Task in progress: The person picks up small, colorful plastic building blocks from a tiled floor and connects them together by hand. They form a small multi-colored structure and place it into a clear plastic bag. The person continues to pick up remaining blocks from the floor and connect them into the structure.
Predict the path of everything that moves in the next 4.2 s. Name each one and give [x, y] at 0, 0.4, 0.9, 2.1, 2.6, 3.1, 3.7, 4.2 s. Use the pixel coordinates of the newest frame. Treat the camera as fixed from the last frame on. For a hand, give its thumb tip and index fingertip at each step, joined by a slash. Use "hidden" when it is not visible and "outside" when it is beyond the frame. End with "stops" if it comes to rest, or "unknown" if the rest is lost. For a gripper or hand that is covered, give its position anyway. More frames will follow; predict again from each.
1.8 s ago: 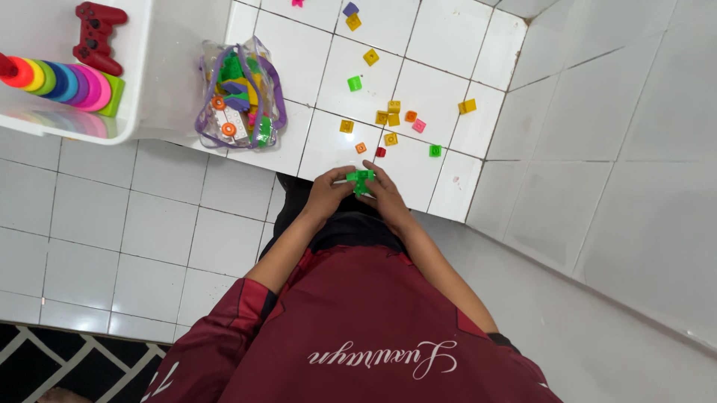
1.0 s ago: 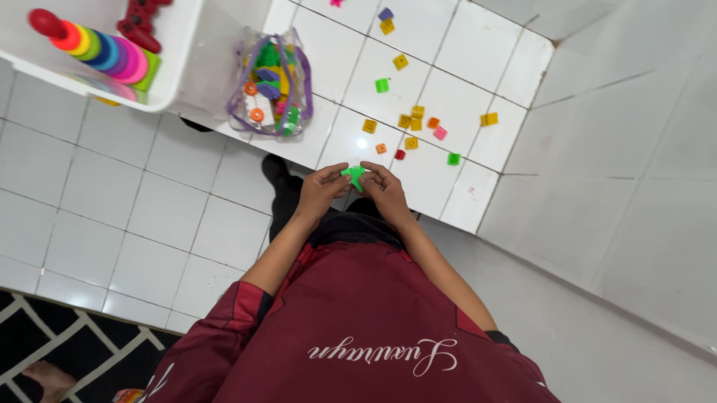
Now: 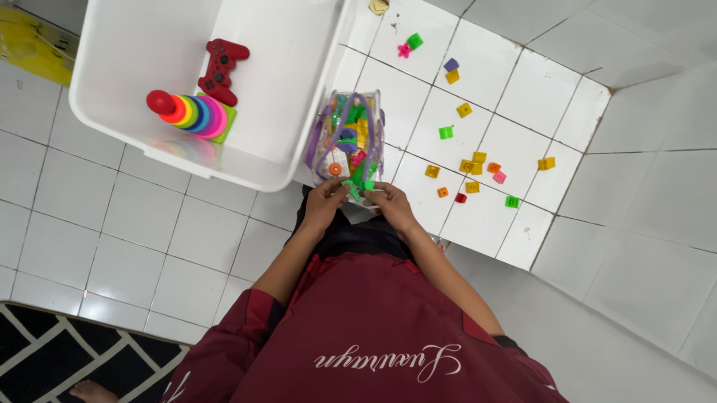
green rectangular building block: [353, 190] [348, 195] [360, 194] [491, 249] [522, 263] [552, 280] [529, 250] [484, 203]
small green building block: [367, 186] [360, 166] [354, 173] [354, 173] [354, 173] hidden hidden hidden
left hand: [348, 187]/[348, 179] [345, 190]/[346, 183] [357, 192]/[356, 181] [486, 255]/[487, 234] [520, 276]/[520, 249] [547, 298]/[557, 269] [524, 263]/[520, 255] [474, 214]/[471, 210]
right hand: [369, 193]/[367, 186] [365, 174]/[363, 169] [375, 188]/[366, 188] [495, 263]/[499, 246] [525, 280]/[517, 270] [550, 294]/[541, 280] [523, 266]/[514, 255] [485, 223]/[476, 217]

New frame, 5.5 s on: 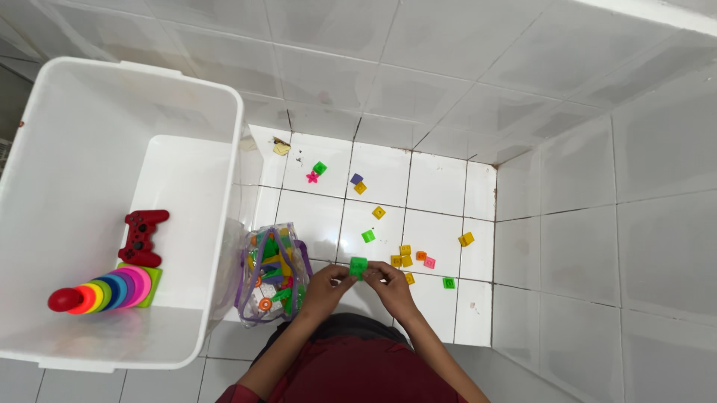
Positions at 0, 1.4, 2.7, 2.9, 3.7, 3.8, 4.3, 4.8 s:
green rectangular building block: [358, 268] [333, 327] [318, 327] [315, 319] [272, 304] [276, 296] stops
left hand: [355, 279]/[353, 275] [327, 324]/[329, 321] [314, 317]/[319, 326] [313, 315]/[315, 324] [276, 305]/[277, 306] [274, 301]/[277, 300] [275, 300]/[280, 300] [299, 315]/[306, 310]
right hand: [366, 276]/[363, 268] [344, 331]/[343, 314] [319, 341]/[321, 314] [321, 331]/[323, 309] [284, 323]/[292, 294] [283, 326]/[291, 299] [299, 334]/[300, 315] [329, 337]/[329, 320]

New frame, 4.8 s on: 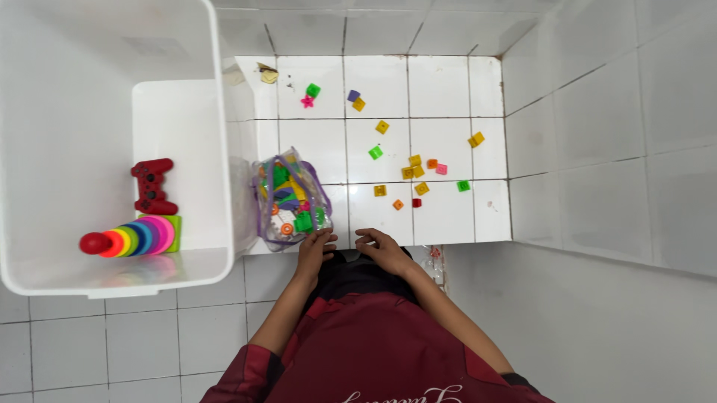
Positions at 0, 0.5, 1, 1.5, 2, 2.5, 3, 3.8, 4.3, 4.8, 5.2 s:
green square building block: [464, 186] [464, 186] [464, 186] [456, 183] [453, 171] [432, 179] [425, 206] [441, 245] [406, 242] [308, 245] [281, 227]
left hand: [326, 234]/[332, 231] [379, 233]/[379, 229] [405, 213]/[404, 209] [409, 210]/[407, 208] [404, 208]/[405, 205] [425, 193]/[420, 179] [413, 210]/[413, 208] [422, 242]/[419, 241] [393, 240]/[393, 237] [309, 248]/[312, 248] [284, 234]/[288, 233]
right hand: [359, 247]/[356, 234] [437, 219]/[438, 212] [455, 197]/[457, 187] [442, 202]/[444, 187] [445, 179]/[441, 176] [432, 183]/[429, 193] [423, 206]/[437, 212] [449, 242]/[448, 248] [416, 240]/[411, 238] [329, 255]/[317, 233] [288, 254]/[285, 223]

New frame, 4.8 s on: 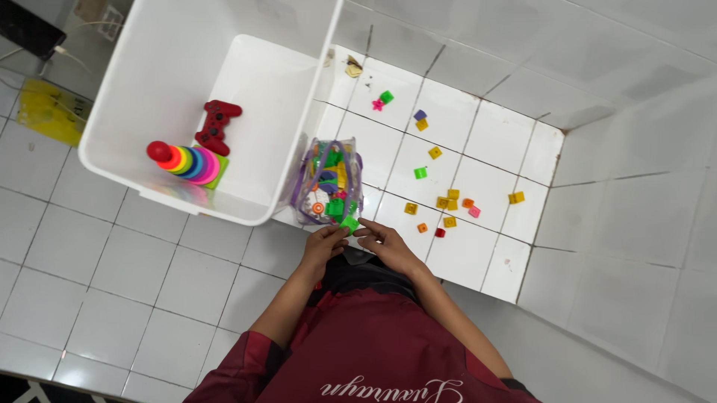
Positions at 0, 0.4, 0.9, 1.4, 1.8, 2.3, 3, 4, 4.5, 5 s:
green square building block: [350, 224] [326, 199] [331, 204] [329, 193] stops
light green square building block: [420, 172] [420, 172] [420, 172] [420, 172] [420, 172] [420, 172] [427, 182] [343, 203] [327, 209] [339, 204]
left hand: [346, 229]/[346, 230] [324, 208]/[327, 209] [327, 209]/[330, 213] [323, 212]/[326, 215] [327, 207]/[331, 212] [380, 209]/[384, 211] [373, 212]/[378, 213] [340, 210]/[342, 213] [322, 213]/[324, 214] [326, 214]/[331, 210]
right hand: [363, 241]/[359, 218] [326, 225]/[333, 198] [331, 223]/[337, 208] [340, 226]/[343, 215] [371, 223]/[370, 213] [417, 204]/[427, 191] [427, 191]/[434, 182] [362, 222]/[365, 198] [355, 232]/[358, 217] [356, 244]/[361, 229]

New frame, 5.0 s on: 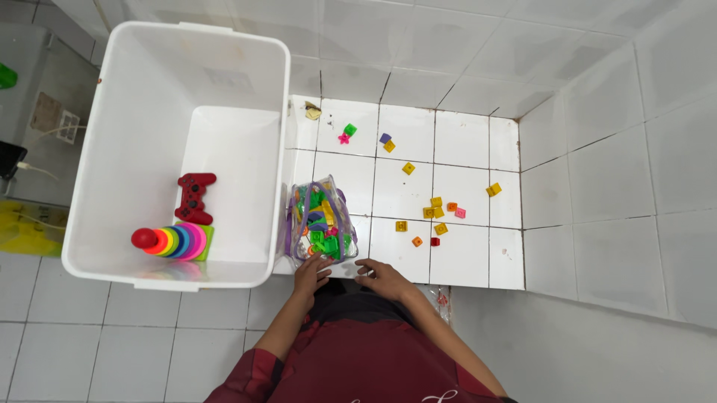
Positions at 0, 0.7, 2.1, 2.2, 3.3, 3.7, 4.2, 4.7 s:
green cube building block: [350, 130] [350, 130] [350, 130] [350, 128] [415, 208] [420, 240] [417, 247] [415, 248]
left hand: [318, 259]/[321, 253] [350, 269]/[348, 260] [366, 184]/[360, 171] [365, 197]/[362, 185] [410, 210]/[408, 193] [422, 242]/[421, 230] [423, 258]/[419, 240] [420, 260]/[415, 235]
right hand: [357, 280]/[356, 264] [371, 272]/[369, 254] [366, 149]/[359, 124] [359, 140]/[347, 120] [426, 197]/[415, 214] [430, 234]/[422, 248] [428, 248]/[423, 258] [426, 245]/[421, 254]

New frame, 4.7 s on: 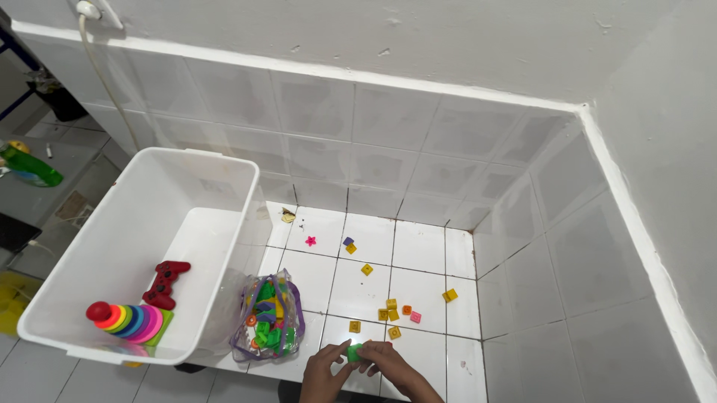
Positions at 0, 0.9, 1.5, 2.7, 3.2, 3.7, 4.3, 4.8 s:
green cube building block: [354, 353] [356, 355] [358, 357] outside outside [256, 389] [262, 338] [254, 329]
left hand: [353, 365]/[351, 337] [355, 368]/[351, 340] [357, 370]/[353, 346] outside/[303, 402] outside [253, 397]/[262, 396] [250, 367]/[249, 357] [252, 363]/[250, 349]
right hand: [359, 348]/[356, 359] [362, 357]/[359, 358] [366, 353]/[360, 351] outside outside outside/[253, 389] [261, 341]/[268, 339] [252, 334]/[262, 326]

